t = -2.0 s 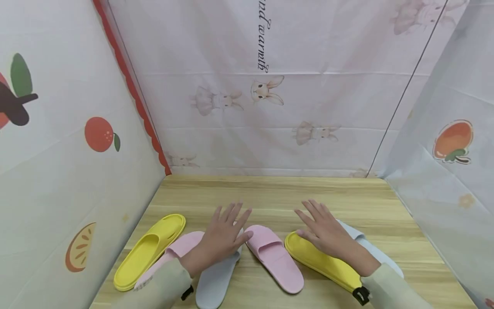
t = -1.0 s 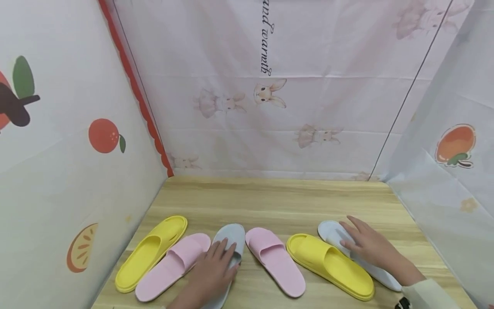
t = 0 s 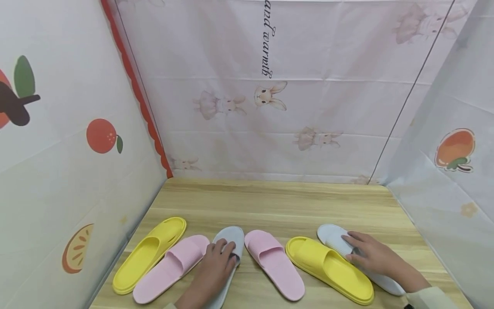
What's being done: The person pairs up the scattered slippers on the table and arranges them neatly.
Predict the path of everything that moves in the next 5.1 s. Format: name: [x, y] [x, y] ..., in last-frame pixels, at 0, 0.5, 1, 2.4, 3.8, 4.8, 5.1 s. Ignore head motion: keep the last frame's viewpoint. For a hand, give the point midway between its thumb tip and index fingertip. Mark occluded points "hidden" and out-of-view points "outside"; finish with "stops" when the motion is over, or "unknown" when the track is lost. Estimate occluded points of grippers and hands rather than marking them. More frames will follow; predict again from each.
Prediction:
light blue-gray slipper: [221, 269] [222, 267] [224, 258] [238, 230] [242, 222] [245, 216] [246, 215]
light blue-gray slipper: [358, 257] [356, 257] [352, 254] [334, 239] [314, 225] [309, 219] [308, 218]
left hand: [232, 250] [232, 245] [234, 235] [244, 212] [250, 205] [253, 197] [253, 197]
right hand: [340, 245] [337, 244] [332, 240] [317, 227] [301, 216] [297, 213] [296, 211]

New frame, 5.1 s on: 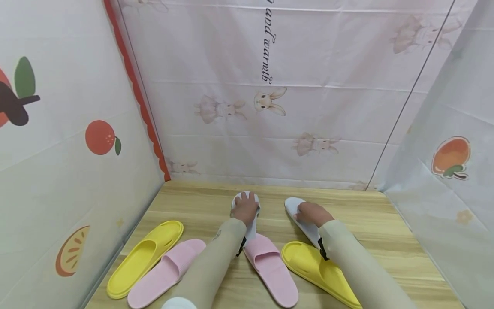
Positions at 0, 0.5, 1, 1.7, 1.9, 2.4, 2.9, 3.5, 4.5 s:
light blue-gray slipper: [245, 219] [246, 216] [248, 215] [252, 212] [253, 212] [256, 210] [260, 209] stops
light blue-gray slipper: [306, 222] [304, 221] [300, 219] [296, 216] [294, 215] [291, 214] [290, 212] stops
left hand: [251, 200] [253, 198] [255, 196] [257, 195] [257, 196] [259, 196] [264, 197] [266, 195] [267, 193]
right hand: [294, 215] [293, 215] [290, 213] [285, 209] [283, 208] [280, 206] [279, 204] [277, 201] [276, 198]

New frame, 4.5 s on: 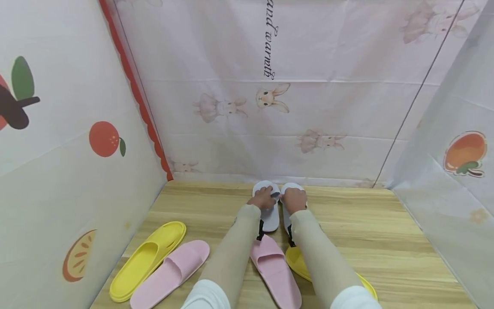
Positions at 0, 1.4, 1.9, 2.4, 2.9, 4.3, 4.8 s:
pink slipper: [170, 275] [170, 275] [170, 275] [170, 275] [170, 275] [179, 275] [183, 276]
left hand: [270, 192] [272, 194] [270, 192] [247, 204] [216, 217] [193, 260] [194, 262]
right hand: [280, 198] [282, 197] [280, 190] [274, 204] [264, 224] [261, 252] [258, 254]

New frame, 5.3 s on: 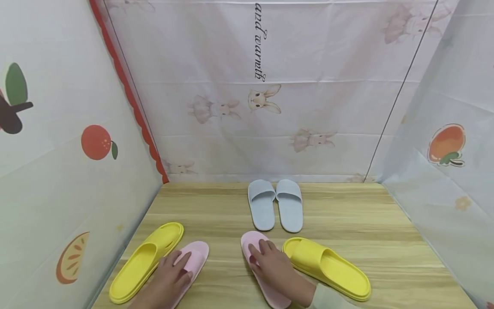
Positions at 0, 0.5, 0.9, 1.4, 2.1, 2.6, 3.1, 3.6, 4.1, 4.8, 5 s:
pink slipper: [179, 278] [185, 279] [187, 279] [191, 279] [199, 278] [204, 277] [205, 277] [205, 278] [204, 275] [205, 269] [205, 266]
pink slipper: [266, 270] [260, 272] [256, 273] [251, 275] [245, 275] [240, 276] [239, 276] [239, 276] [238, 275] [236, 269] [236, 267]
left hand: [189, 262] [191, 263] [193, 262] [198, 259] [206, 257] [211, 256] [210, 256] [210, 254] [210, 251] [209, 245] [209, 243]
right hand: [246, 254] [242, 255] [237, 256] [233, 256] [227, 255] [222, 256] [221, 258] [221, 257] [220, 254] [220, 248] [220, 246]

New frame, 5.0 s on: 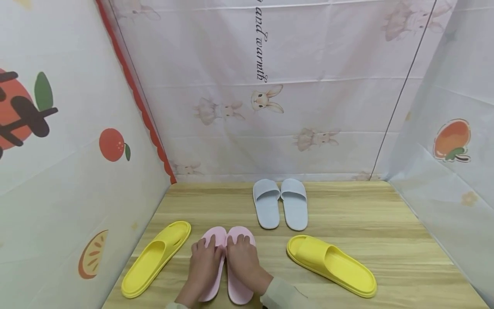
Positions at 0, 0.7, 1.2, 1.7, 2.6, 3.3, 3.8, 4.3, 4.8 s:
pink slipper: [211, 262] [210, 255] [209, 249] [208, 240] [207, 231] [208, 227] [208, 224] [208, 221] [209, 219]
pink slipper: [242, 264] [239, 256] [237, 250] [234, 242] [232, 234] [231, 229] [231, 226] [231, 223] [231, 221]
left hand: [215, 240] [214, 234] [213, 228] [211, 222] [210, 214] [210, 209] [210, 207] [210, 204] [211, 203]
right hand: [226, 244] [224, 238] [223, 231] [221, 225] [220, 217] [220, 211] [219, 208] [220, 206] [221, 204]

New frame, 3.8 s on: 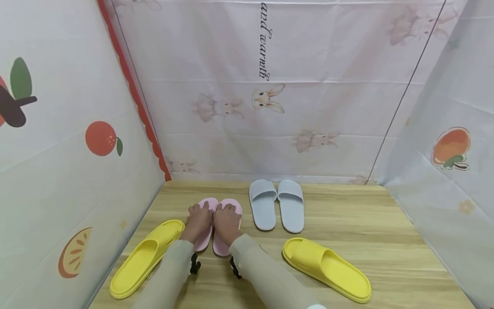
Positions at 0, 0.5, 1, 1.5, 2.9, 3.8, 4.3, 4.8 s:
pink slipper: [203, 224] [203, 221] [204, 218] [204, 216] [204, 213] [205, 210] stops
pink slipper: [227, 227] [227, 223] [227, 221] [226, 219] [226, 215] [226, 212] stops
left hand: [206, 206] [206, 203] [207, 202] [207, 200] [207, 198] [207, 196] stops
right hand: [215, 208] [216, 206] [217, 203] [216, 201] [217, 199] stops

